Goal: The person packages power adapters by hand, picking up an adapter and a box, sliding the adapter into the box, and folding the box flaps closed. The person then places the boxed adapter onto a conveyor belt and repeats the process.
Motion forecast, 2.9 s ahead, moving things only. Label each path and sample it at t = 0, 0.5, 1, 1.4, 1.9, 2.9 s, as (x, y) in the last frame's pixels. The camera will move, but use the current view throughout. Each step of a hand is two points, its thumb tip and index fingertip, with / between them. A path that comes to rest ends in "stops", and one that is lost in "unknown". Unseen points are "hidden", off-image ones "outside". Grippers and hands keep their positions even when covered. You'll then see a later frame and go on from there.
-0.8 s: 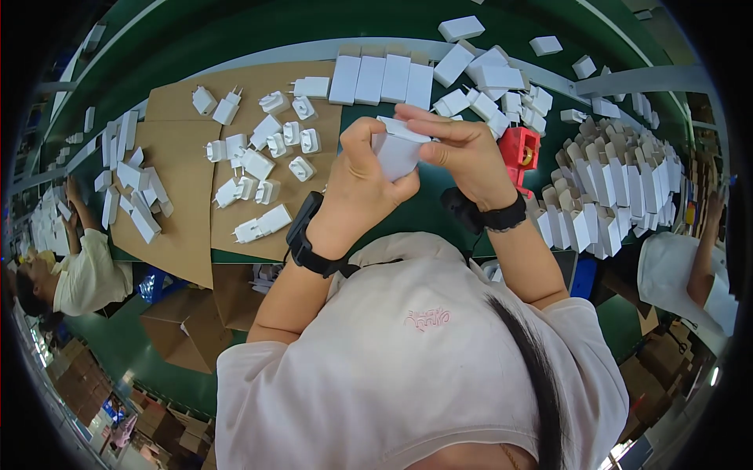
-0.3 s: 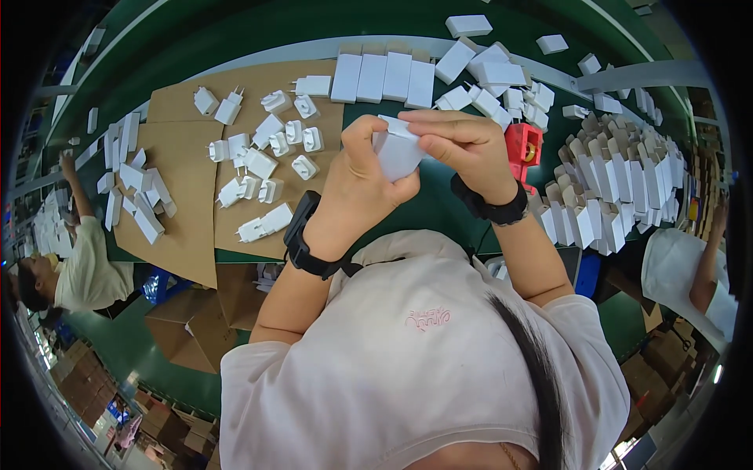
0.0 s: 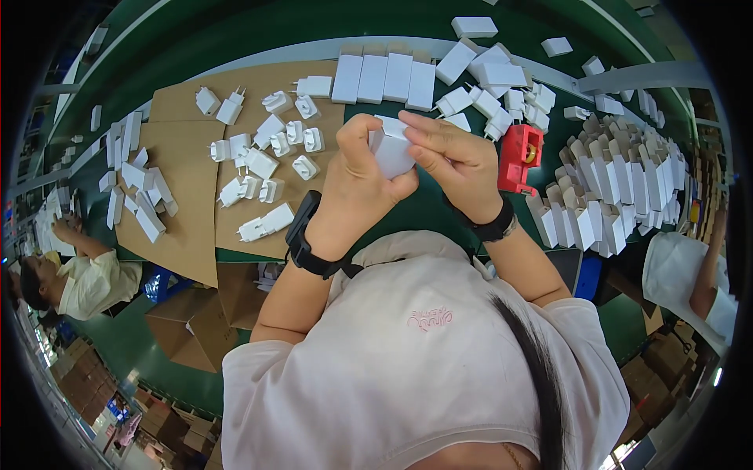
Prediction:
small white cardboard box: (392, 147) (393, 41) outside stops
small white cardboard box: (347, 76) (347, 76) (348, 82) (392, 81) (394, 127) (393, 129)
left hand: (408, 168)/(372, 124) (369, 132)/(332, 92) (363, 83)/(342, 71) (407, 93)/(370, 54) (404, 144)/(369, 102) (396, 146)/(379, 102)
right hand: (414, 151)/(406, 132) (411, 29)/(409, 24) (420, 48)/(418, 28) (404, 72)/(398, 56) (406, 110)/(396, 96) (409, 121)/(395, 103)

